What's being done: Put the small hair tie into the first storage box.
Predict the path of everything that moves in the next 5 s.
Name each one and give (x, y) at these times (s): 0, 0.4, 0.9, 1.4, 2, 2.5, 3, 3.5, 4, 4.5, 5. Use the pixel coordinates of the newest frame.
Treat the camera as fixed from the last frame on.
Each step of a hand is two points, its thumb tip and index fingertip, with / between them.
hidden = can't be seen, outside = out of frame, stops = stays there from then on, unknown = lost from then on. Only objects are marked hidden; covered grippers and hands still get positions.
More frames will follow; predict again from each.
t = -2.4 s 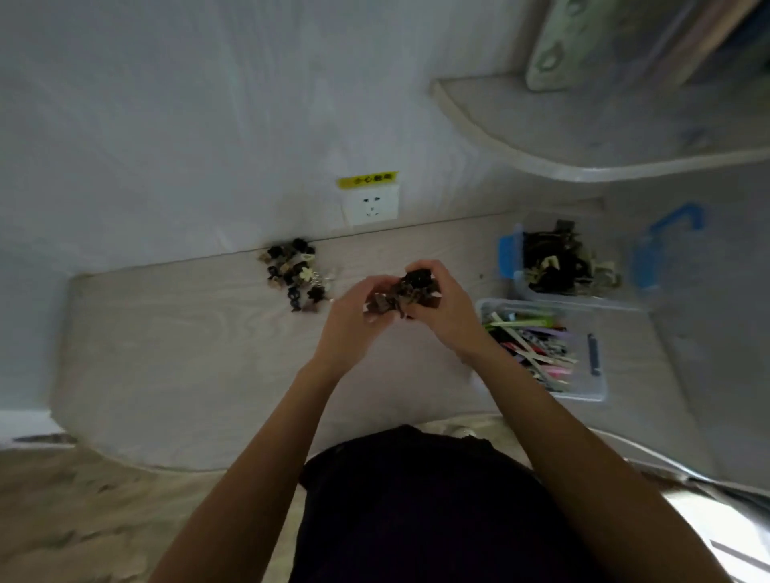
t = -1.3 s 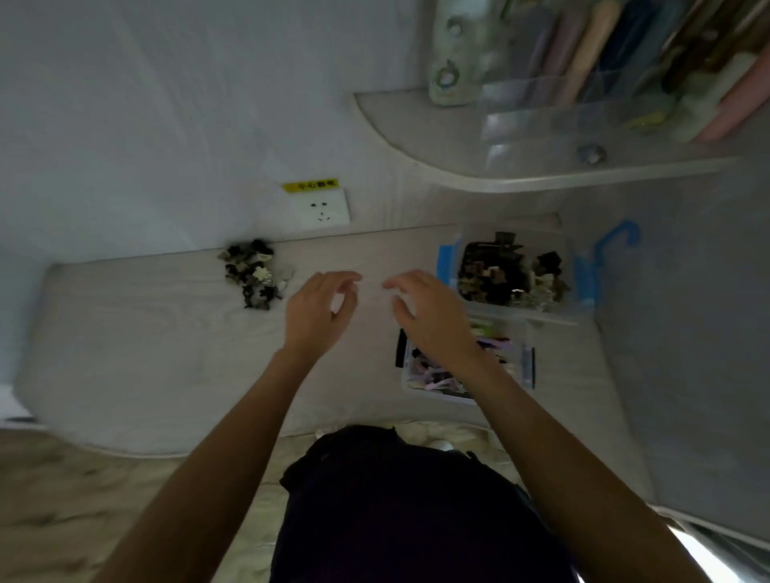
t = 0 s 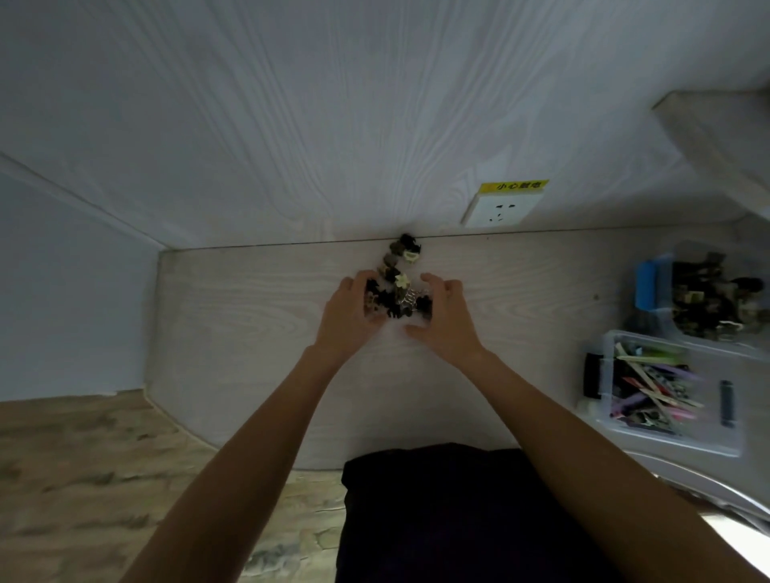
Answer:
bunch of black and striped hair clips: (396, 299) (404, 312) (413, 310) (490, 303) (753, 308) hidden hidden hidden hidden hidden hidden
bunch of black and cream hair clips: (403, 252) (403, 252) (403, 252) (403, 252) (403, 252) (403, 252) (403, 252) (400, 275) (421, 273) (430, 282) (518, 311)
left hand: (387, 314)/(375, 276) (399, 330)/(392, 300) (414, 325)/(398, 300) (484, 318)/(479, 292) (733, 308)/(738, 277) (688, 314)/(690, 289) (545, 306)/(546, 288) (420, 297)/(362, 249) (422, 292)/(399, 246) (435, 293)/(425, 262) (527, 323)/(521, 291)
right hand: (404, 328)/(420, 280) (403, 327)/(417, 305) (408, 324)/(424, 302) (486, 314)/(492, 296) (769, 310)/(767, 295) (740, 305)/(737, 284) (613, 334)/(591, 321) (417, 287)/(388, 244) (431, 294)/(426, 246) (427, 294)/(431, 267) (529, 316)/(521, 299)

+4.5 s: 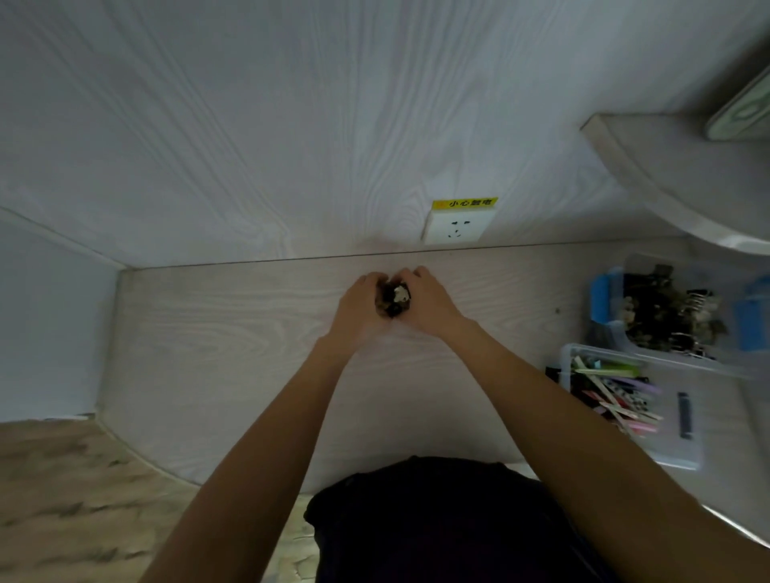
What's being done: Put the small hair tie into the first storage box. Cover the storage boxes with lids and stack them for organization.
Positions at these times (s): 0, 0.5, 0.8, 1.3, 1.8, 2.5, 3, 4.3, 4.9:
bunch of black and cream hair clips: (393, 298) (471, 326) (647, 314) hidden hidden hidden hidden hidden hidden
clear storage box with blue latches: (669, 315) (669, 315) (669, 315) (669, 315) (669, 315) (669, 315) (669, 315) (677, 320) (691, 330)
clear lid with blue handle: (758, 298) (758, 298) (758, 298) (758, 298) (758, 298) (758, 298) (758, 298) outside (685, 310)
left hand: (397, 309)/(388, 278) (481, 339)/(476, 307) (668, 317)/(659, 303) (722, 348)/(731, 304) (649, 338)/(655, 321) (658, 318)/(644, 295) (669, 317)/(661, 271) (614, 315)/(600, 290) (623, 304)/(611, 295)
right hand: (390, 311)/(394, 284) (483, 331)/(476, 315) (669, 312)/(656, 305) (759, 333)/(752, 308) (726, 340)/(718, 329) (723, 345)/(718, 338) (687, 361)/(684, 317) outside (639, 356)/(637, 337)

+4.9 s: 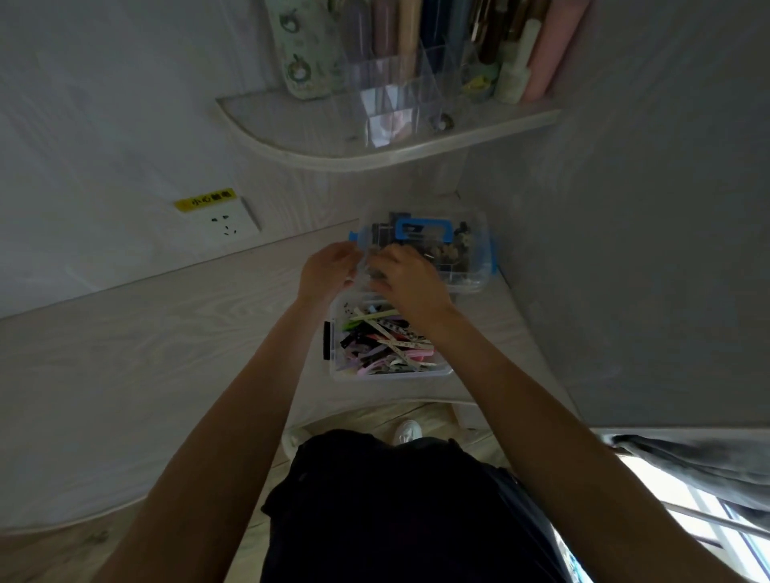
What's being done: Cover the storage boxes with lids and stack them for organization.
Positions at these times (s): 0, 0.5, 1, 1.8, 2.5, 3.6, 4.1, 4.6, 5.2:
clear lid with cartoon sticker: hidden hidden hidden hidden (496, 324) (382, 324) (384, 324) (387, 325) (382, 332)
left hand: (358, 248)/(359, 246) (366, 261)/(355, 243) (366, 267)/(345, 249) (367, 258)/(354, 230) (429, 279)/(423, 266) (328, 337)/(320, 320) (333, 335)/(319, 315) (329, 335)/(326, 325) (332, 352)/(324, 321)
right hand: (377, 287)/(373, 272) (480, 261)/(484, 249) (476, 262)/(475, 258) (476, 263)/(494, 241) (534, 349)/(516, 325) (438, 330)/(429, 316) (438, 336)/(444, 314) (436, 344)/(445, 322) (437, 358)/(452, 326)

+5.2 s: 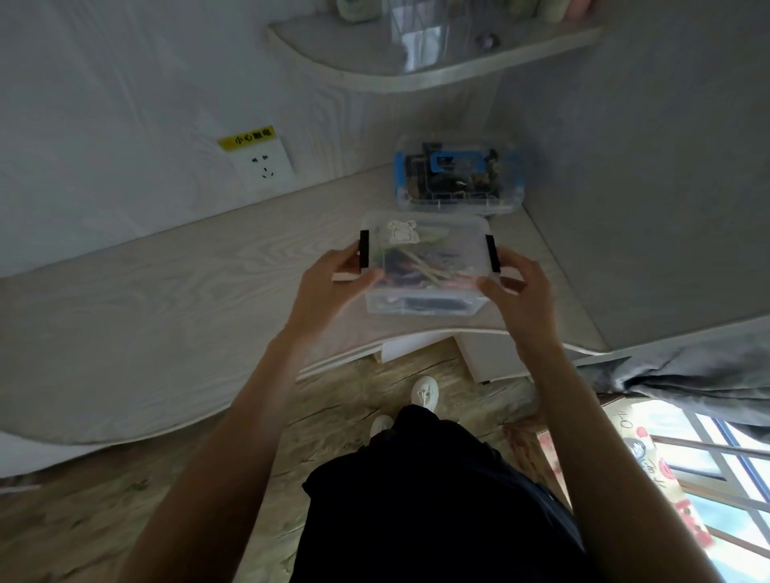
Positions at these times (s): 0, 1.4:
clear storage box with black latches: (428, 274) (472, 144)
clear lid with cartoon sticker: (428, 254) (478, 119)
left hand: (384, 270)/(373, 244) (432, 187)/(410, 176)
right hand: (479, 277)/(492, 250) (497, 199)/(526, 165)

